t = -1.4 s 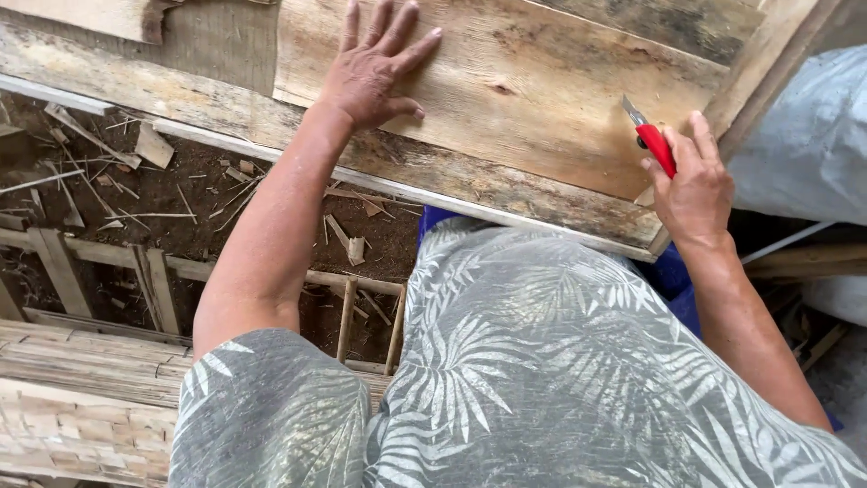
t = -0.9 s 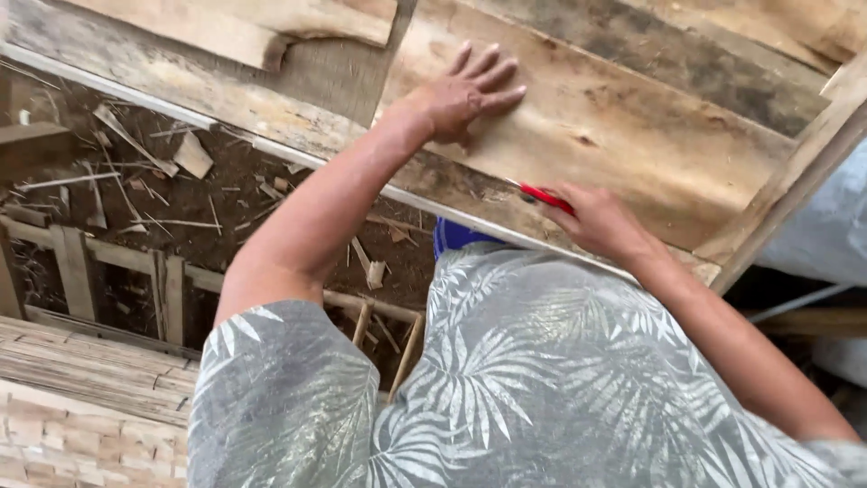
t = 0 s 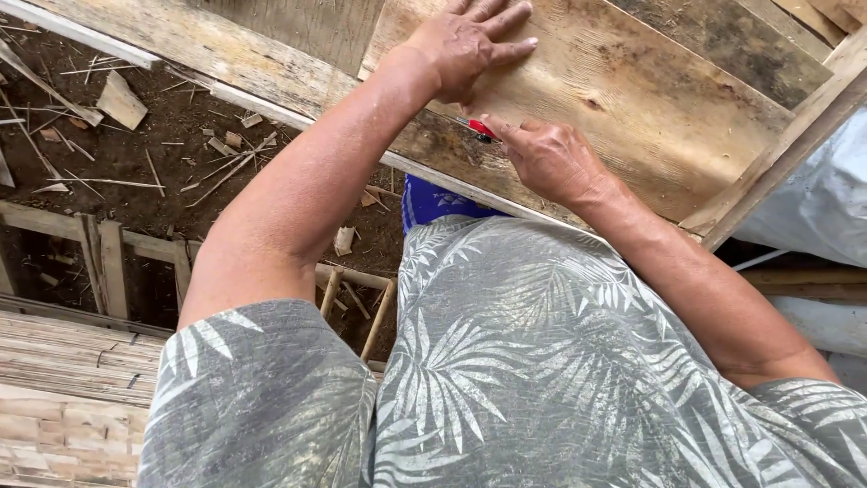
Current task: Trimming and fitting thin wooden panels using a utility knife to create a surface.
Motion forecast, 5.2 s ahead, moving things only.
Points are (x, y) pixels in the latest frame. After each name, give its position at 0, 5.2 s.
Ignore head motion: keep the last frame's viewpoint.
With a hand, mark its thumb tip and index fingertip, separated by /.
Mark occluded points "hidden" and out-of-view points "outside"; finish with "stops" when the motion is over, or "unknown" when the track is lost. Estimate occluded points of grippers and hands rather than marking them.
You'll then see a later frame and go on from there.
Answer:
red utility knife: (481, 129) (631, 194)
right hand: (509, 140)/(486, 118) (661, 204)/(638, 183)

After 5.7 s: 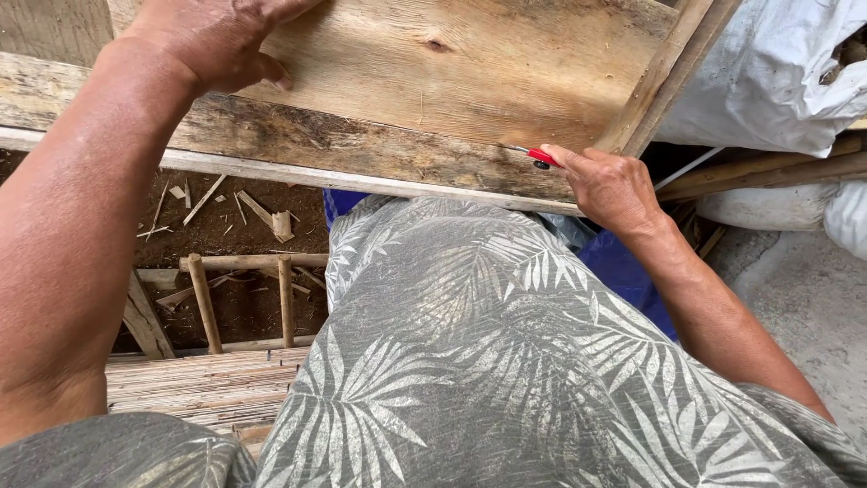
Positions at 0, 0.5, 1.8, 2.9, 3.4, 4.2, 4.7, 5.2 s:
red utility knife: (542, 157) (587, 171) (681, 76) (650, 76) (643, 75) (648, 81) (646, 78) (639, 78)
pale veneer panel with a knot: hidden hidden (449, 42) (435, 52) (428, 43) (434, 46) (431, 42) (433, 39)
right hand: (570, 168)/(547, 146) (608, 184)/(590, 161) (643, 102)/(655, 117) (617, 94)/(628, 97) (612, 94)/(619, 91) (614, 100)/(623, 102) stops

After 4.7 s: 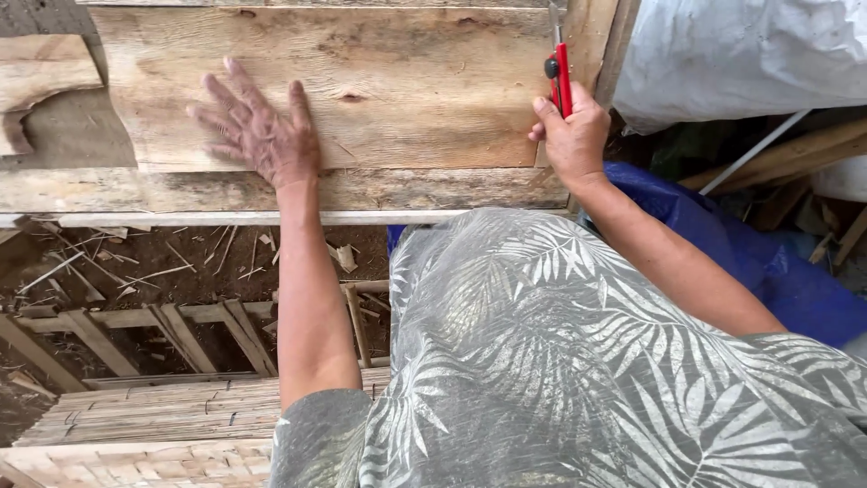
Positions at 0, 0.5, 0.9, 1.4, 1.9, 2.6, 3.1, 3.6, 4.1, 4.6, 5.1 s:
red utility knife: (559, 72) (559, 72) (562, 75) (600, 21) outside outside outside outside outside stops
pale veneer panel with a knot: (341, 91) (342, 84) (343, 81) (340, 59) (342, 52) (348, 48) (352, 48) (346, 40) stops
left hand: (288, 85)/(223, 68) (350, 77)/(283, 39) (440, 78)/(377, 1) (439, 71)/outside (439, 76)/(379, 4) stops
right hand: (535, 97)/(542, 100) (535, 95)/(546, 98) (534, 97)/(545, 99) (564, 43)/(574, 42) outside outside outside outside outside stops

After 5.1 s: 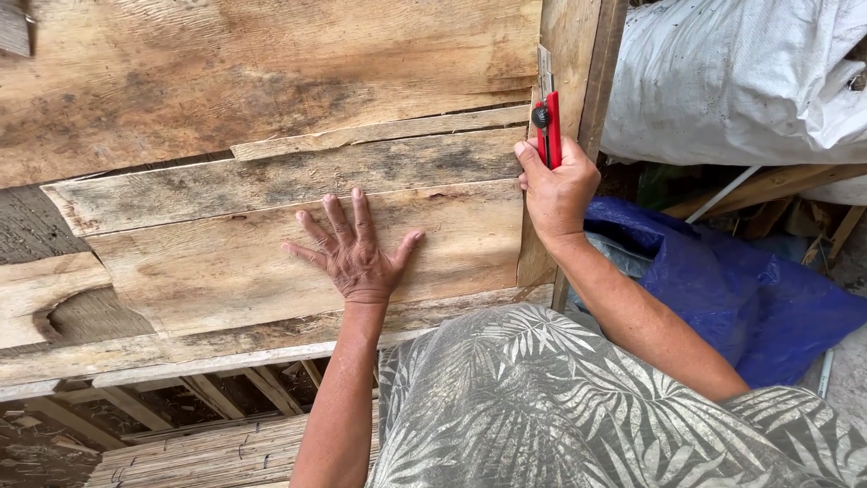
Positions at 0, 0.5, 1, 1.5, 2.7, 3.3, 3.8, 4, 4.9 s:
red utility knife: (547, 123) (416, 194) (434, 184) (457, 186) (507, 179) (518, 117) (573, 37) (558, 14) (534, 23)
left hand: (420, 231)/(357, 190) (415, 231)/(356, 191) (415, 232)/(357, 190) (414, 231)/(357, 189) (416, 231)/(356, 190) (415, 230)/(355, 189) (409, 233)/(338, 193) (399, 151)/(320, 96) outside
right hand: (520, 143)/(528, 143) (442, 203)/(418, 175) (468, 196)/(444, 177) (486, 200)/(463, 180) (522, 195)/(517, 166) (528, 132)/(523, 99) (566, 55)/(571, 48) (558, 26)/(562, 17) (530, 40)/(547, 36)

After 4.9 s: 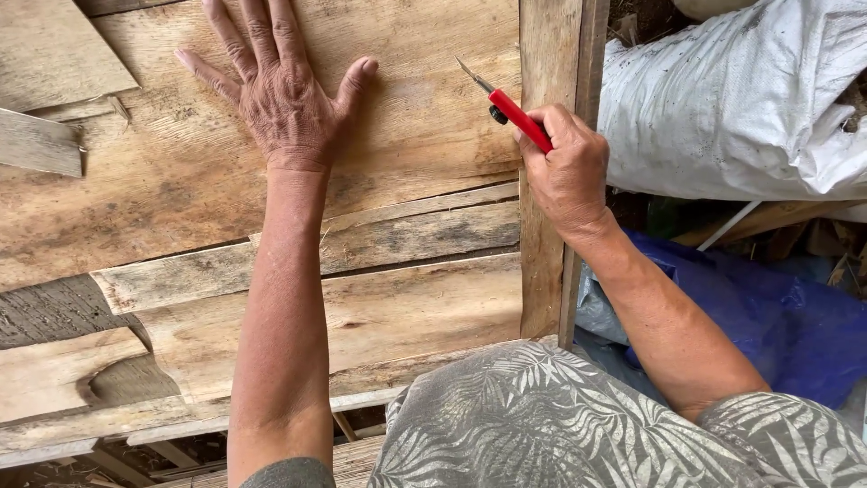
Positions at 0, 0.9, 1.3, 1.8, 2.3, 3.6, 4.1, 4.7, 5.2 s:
red utility knife: (515, 115) (516, 113) (515, 115) (522, 114) (530, 115) (521, 109) (523, 107) (523, 107) (502, 168)
dark-stained veneer strip: (332, 249) (332, 249) (332, 249) (332, 249) (332, 249) (332, 249) (309, 260) (310, 258) (298, 262)
narrow pale veneer sliver: (393, 211) (393, 211) (393, 211) (393, 211) (393, 211) (393, 211) (382, 214) (382, 213) (370, 218)
left hand: (381, 59)/outside (371, 88)/(289, 8) (377, 225)/(363, 181) (185, 213)/(109, 221) (110, 252)/(82, 274) (305, 230)/(295, 216) (439, 231)/(428, 201) (453, 222)/(445, 197) (456, 223)/(447, 195)
right hand: (513, 128)/(526, 127) (517, 124)/(525, 128) (512, 122)/(522, 125) (523, 128)/(531, 126) (527, 125)/(540, 125) (523, 124)/(529, 122) (522, 124)/(529, 120) (522, 120)/(532, 120) (498, 181)/(506, 180)

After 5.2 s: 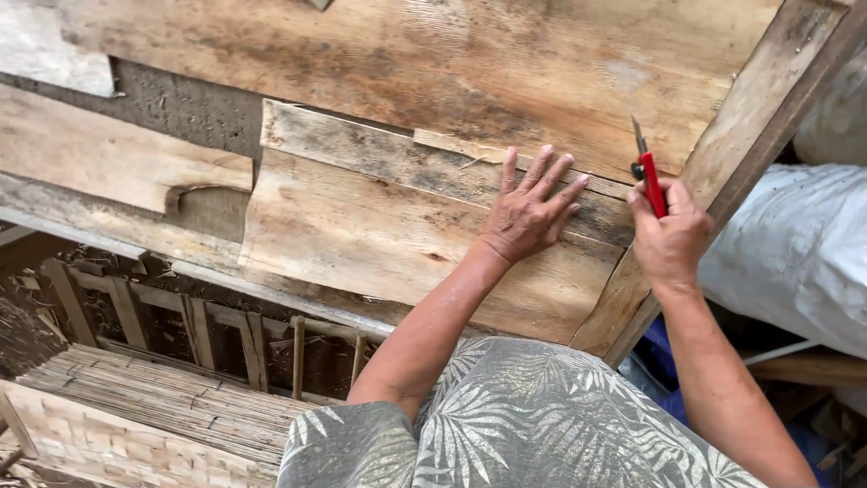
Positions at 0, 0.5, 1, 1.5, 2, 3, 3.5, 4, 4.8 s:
red utility knife: (649, 176) (628, 180) (626, 175) (622, 168) (626, 179) (613, 190) stops
narrow pale veneer sliver: (522, 161) (521, 158) (523, 159) (517, 154) (523, 164) (499, 159) (503, 156) (513, 162) (513, 162)
left hand: (580, 206)/(589, 177) (583, 206)/(589, 179) (580, 205)/(578, 182) (456, 147)/(456, 143) (436, 130)/(439, 138) (413, 139)/(408, 132) (406, 144)/(407, 128) (419, 178)/(388, 129) (412, 146)/(393, 119)
right hand: (637, 186)/(646, 188) (619, 193)/(632, 188) (618, 195)/(631, 191) (613, 193)/(624, 192) (618, 191)/(629, 196) (611, 191)/(617, 181) stops

